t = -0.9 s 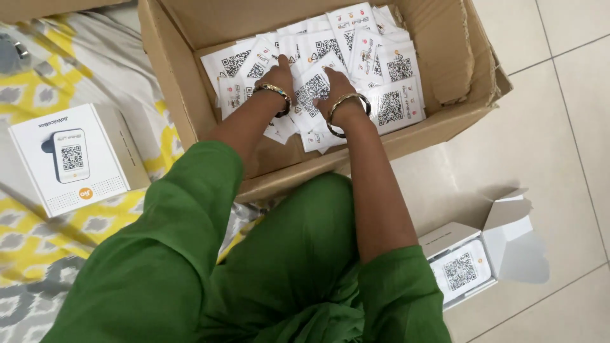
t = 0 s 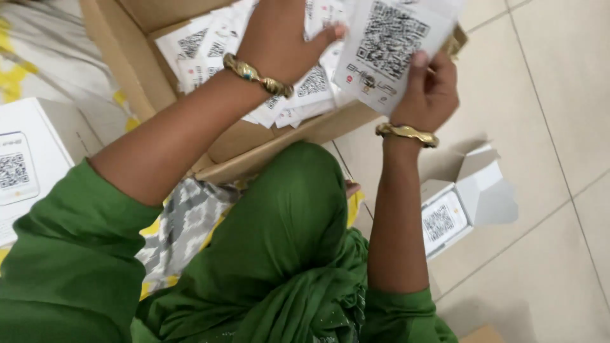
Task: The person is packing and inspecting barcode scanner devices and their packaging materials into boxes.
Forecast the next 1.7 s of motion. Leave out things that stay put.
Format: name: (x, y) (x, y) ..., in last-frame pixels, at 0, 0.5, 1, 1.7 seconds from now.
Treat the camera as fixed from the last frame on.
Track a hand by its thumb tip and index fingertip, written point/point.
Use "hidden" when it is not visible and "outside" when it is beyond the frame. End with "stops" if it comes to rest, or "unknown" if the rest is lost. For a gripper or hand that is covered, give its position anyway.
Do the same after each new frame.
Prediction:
white QR code card: (396, 46) (448, 230) (429, 224) (437, 230)
left hand: (333, 29)/outside (420, 232)/(441, 204) (413, 228)/(427, 208) (418, 212)/(429, 185)
right hand: (419, 53)/(415, 52) (453, 240)/(468, 238) (447, 236)/(454, 233) (501, 250)/(494, 232)

